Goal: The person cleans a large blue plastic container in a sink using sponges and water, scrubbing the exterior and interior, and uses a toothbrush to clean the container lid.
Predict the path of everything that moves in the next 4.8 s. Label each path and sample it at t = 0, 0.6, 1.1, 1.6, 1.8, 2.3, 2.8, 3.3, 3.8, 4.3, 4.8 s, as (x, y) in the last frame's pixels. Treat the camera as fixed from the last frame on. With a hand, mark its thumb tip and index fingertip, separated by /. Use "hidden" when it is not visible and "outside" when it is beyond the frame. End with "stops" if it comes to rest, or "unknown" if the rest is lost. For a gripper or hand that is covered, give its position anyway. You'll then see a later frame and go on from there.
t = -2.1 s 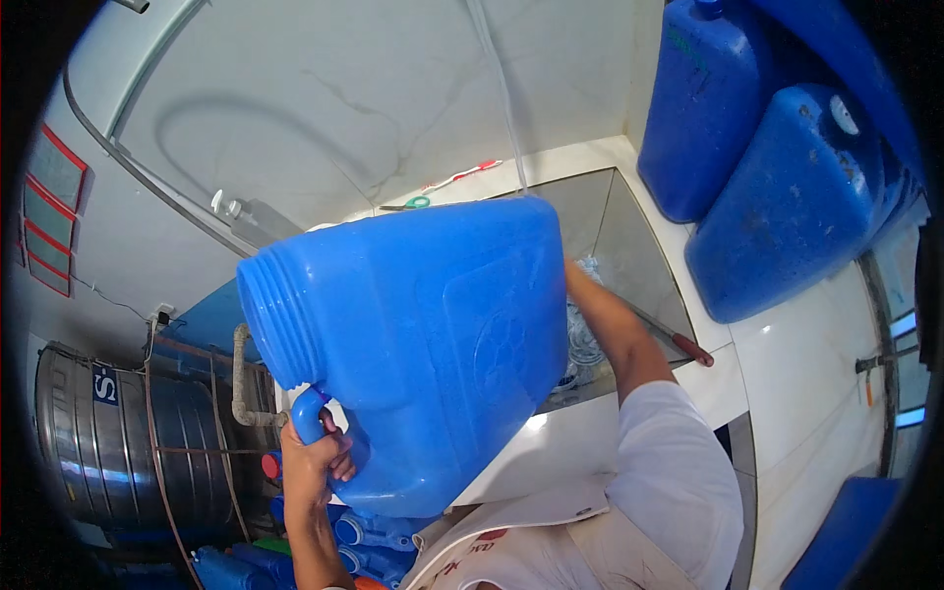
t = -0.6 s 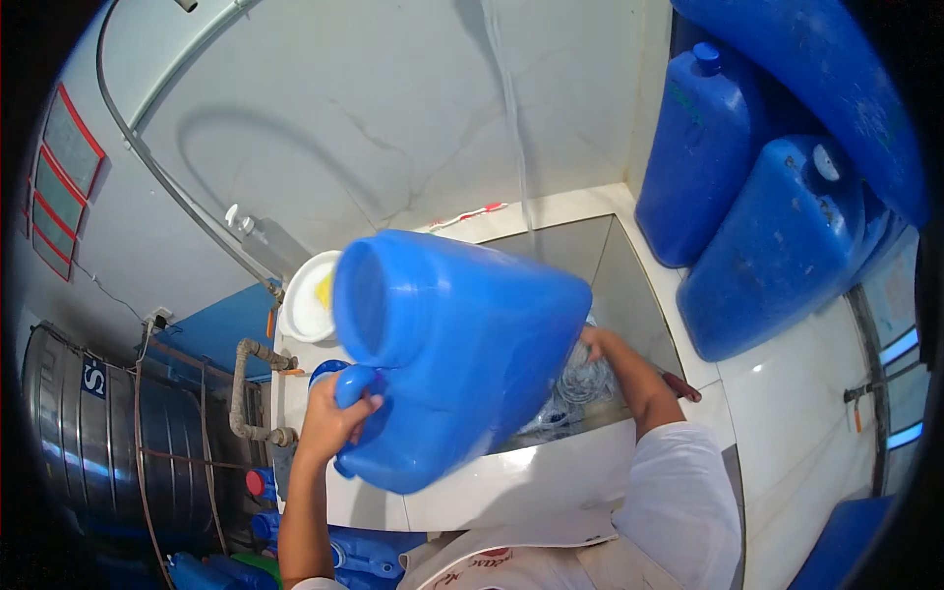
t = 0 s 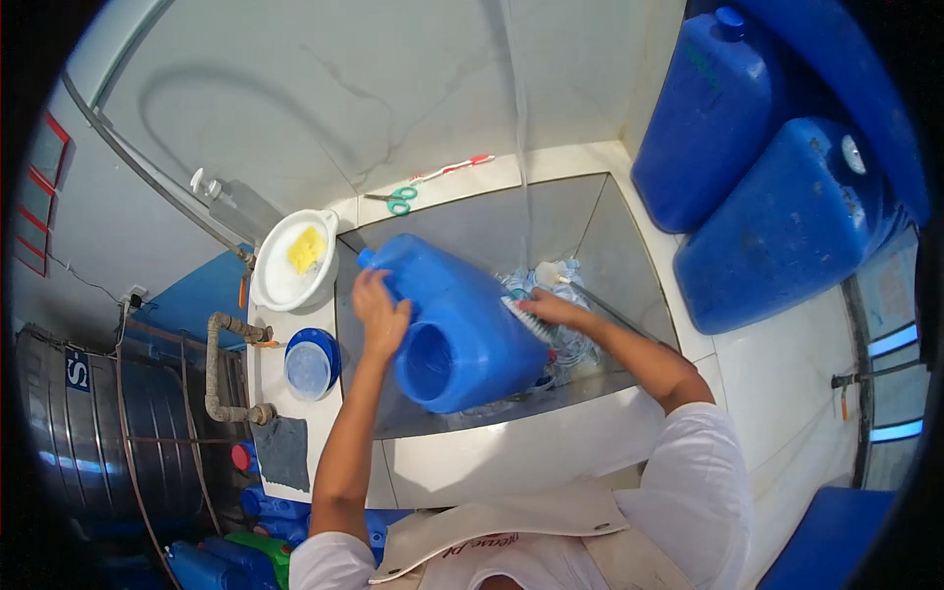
large blue plastic jerrycan: (454, 327) (432, 344) (435, 341) (437, 341) (431, 343) (446, 332) (431, 338) (451, 321) (447, 321) (457, 318) (457, 314)
teal scrub brush: (527, 319) (466, 351) (419, 321) (416, 276) (445, 275) (534, 287) (379, 275) (470, 221) (415, 245) (483, 235) (444, 279)
left hand: (399, 295)/(385, 282) (368, 340)/(361, 337) (369, 339)/(364, 336) (368, 341)/(362, 336) (363, 344)/(358, 339) (377, 333)/(372, 326) (387, 314)/(374, 311) (412, 302)/(389, 295) (418, 297)/(393, 287) (421, 298)/(397, 288) (417, 276)/(406, 274)
right hand: (514, 303)/(526, 300) (465, 356)/(477, 339) (423, 337)/(431, 313) (414, 302)/(428, 281) (445, 288)/(463, 275) (519, 286)/(535, 280) (393, 275)/(411, 254) (448, 230)/(470, 221) (422, 249)/(446, 239) (472, 235)/(495, 233) (449, 297)/(451, 275)

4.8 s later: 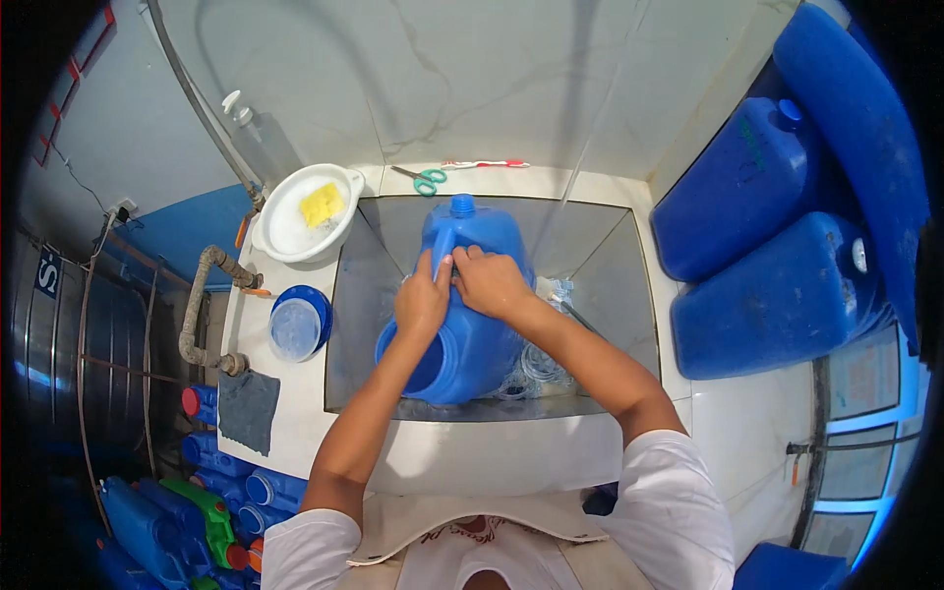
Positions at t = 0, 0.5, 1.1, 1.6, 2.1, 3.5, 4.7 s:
large blue plastic jerrycan: (463, 307) (467, 305) (464, 305) (454, 311) (461, 309) (460, 306) (482, 296)
teal scrub brush: (459, 270) (468, 268) (466, 273) (488, 229) (512, 240) (504, 272) hidden
left hand: (435, 260)/(420, 255) (452, 256)/(435, 247) (444, 256)/(429, 248) (429, 269)/(417, 262) (431, 283)/(420, 269) (467, 314)/(450, 293) (491, 259)/(462, 259)
right hand: (459, 288)/(466, 267) (469, 281)/(481, 264) (466, 286)/(479, 269) (478, 237)/(502, 234) (497, 246)/(519, 238) (508, 279)/(534, 268) (555, 185)/(549, 196)

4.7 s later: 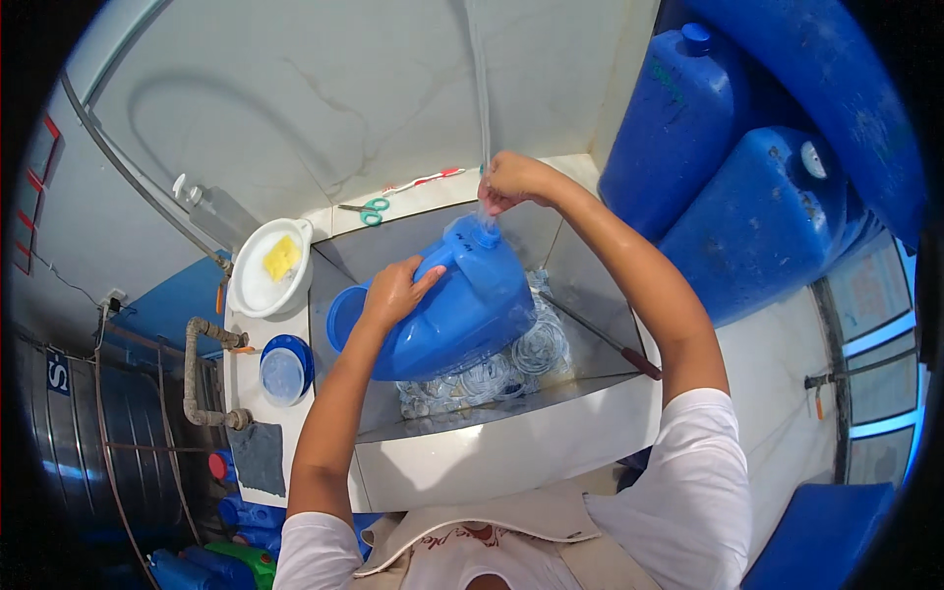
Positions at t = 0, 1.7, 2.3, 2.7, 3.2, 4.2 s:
large blue plastic jerrycan: (443, 307) (475, 303) (472, 314) (436, 306) (404, 279) (417, 261)
left hand: (441, 271)/(417, 277) (467, 237)/(456, 238) (463, 233)/(458, 249) (346, 340)/(358, 342) (289, 381)/(327, 360) (194, 348)/(210, 310)
right hand: (484, 184)/(483, 197) (466, 163)/(456, 169) (473, 260)/(471, 217) (449, 233)/(439, 183) (444, 114)/(469, 103) (530, 215)/(511, 208)

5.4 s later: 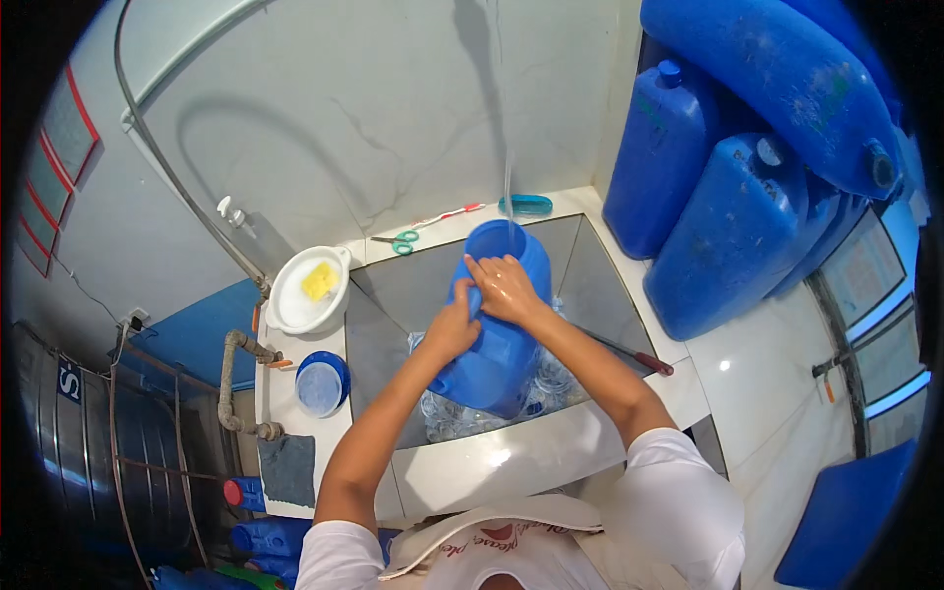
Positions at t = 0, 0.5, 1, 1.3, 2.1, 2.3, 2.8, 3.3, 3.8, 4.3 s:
large blue plastic jerrycan: (494, 324) (486, 340) (467, 354) (479, 356) (462, 359) (469, 355) (464, 355) (472, 354) (467, 355) (482, 359)
teal scrub brush: (525, 205) (536, 204) (537, 315) (557, 319) (517, 331) (533, 326) (515, 323) (539, 314) (520, 320) (535, 325)
left hand: (480, 316)/(473, 288) (469, 335)/(446, 325) (408, 339)/(405, 371) (420, 363)/(406, 388) (422, 361)/(411, 383) (430, 351)/(417, 376) (418, 342)/(409, 374) (411, 325)/(409, 360) (417, 354)/(405, 382) (445, 389)/(428, 395)
right hand: (482, 296)/(471, 259) (511, 207)/(512, 197) (518, 309)/(532, 311) (532, 313)/(546, 315) (502, 330)/(515, 332) (519, 327)/(532, 329) (502, 326)/(517, 326) (513, 316)/(527, 321) (510, 315)/(522, 318) (528, 318)/(540, 325)

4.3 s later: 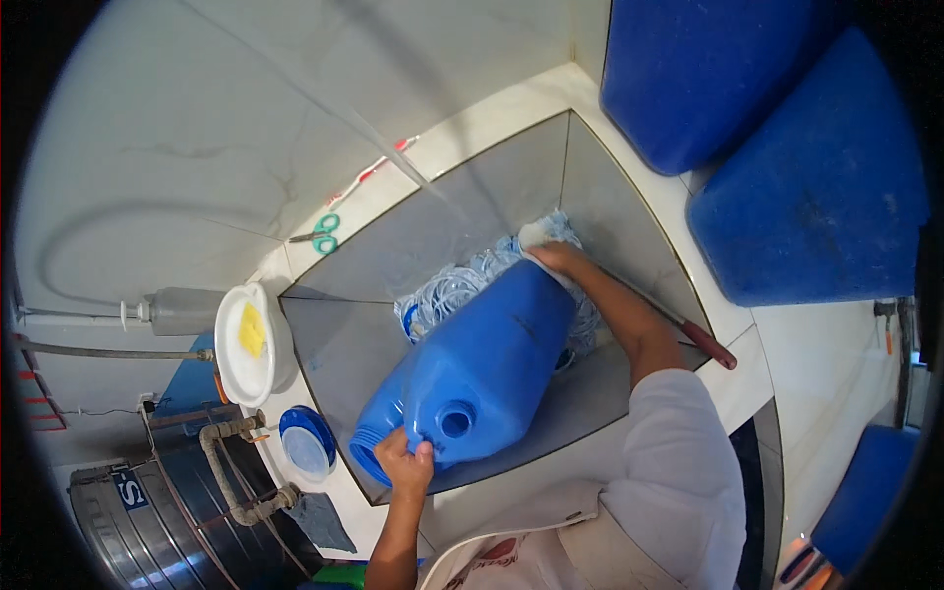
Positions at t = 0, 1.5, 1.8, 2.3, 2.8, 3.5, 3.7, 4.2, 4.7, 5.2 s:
large blue plastic jerrycan: (475, 369) (448, 349) (475, 319) (506, 298) (430, 310) (530, 104) (565, 121) (549, 127) (525, 139) (573, 107)
teal scrub brush: (543, 261) (470, 139) stops
left hand: (433, 440)/(421, 430) (371, 286)/(382, 311) (434, 215)/(425, 233) (405, 252)/(373, 250) (252, 427)/(253, 420) (240, 388)/(245, 385) (222, 399)/(225, 397) (229, 418)/(221, 413) (233, 424)/(230, 423) (266, 421)/(247, 408)
right hand: (531, 251)/(549, 250) (448, 173)/(440, 169) (414, 163)/(412, 179) (454, 273)/(445, 225) (394, 226)/(338, 166) (516, 271)/(515, 233) (524, 284)/(523, 249) (515, 294)/(514, 258) (508, 300)/(507, 263) (519, 285)/(519, 251)

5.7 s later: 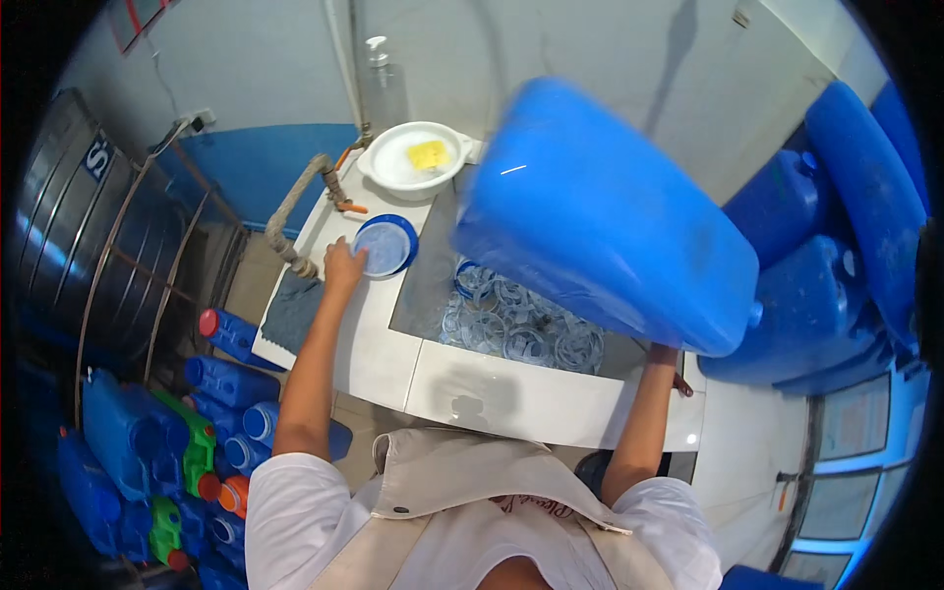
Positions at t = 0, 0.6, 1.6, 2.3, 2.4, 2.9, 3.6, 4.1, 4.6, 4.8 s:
large blue plastic jerrycan: (605, 221) (534, 316) (500, 328) stops
translucent plastic inner lid: (379, 249) (376, 216) hidden (629, 205) (610, 219) hidden hidden (600, 227) (646, 225) (658, 205)
large blue screw lid: (388, 242) (388, 242) (388, 242) (388, 242) (388, 242) (388, 242) (388, 242) (379, 245) (503, 174) (560, 171)
left hand: (362, 250)/(342, 240) (348, 204)/(345, 201) (615, 182)/(617, 185) (621, 204)/(616, 204) (618, 212)/(615, 212) (626, 183)/(629, 192) (642, 196)/(632, 190) (423, 241)/(386, 213) (483, 145)/(505, 171) (545, 160)/(561, 175)
right hand: (668, 291)/(674, 282) (575, 296)/(582, 284) (620, 162)/(602, 179) (629, 204)/(626, 206) (626, 203)/(621, 202) (623, 167)/(598, 179) (634, 194)/(621, 193) (606, 216)/(601, 209) (646, 198)/(632, 187) (656, 178)/(634, 163)

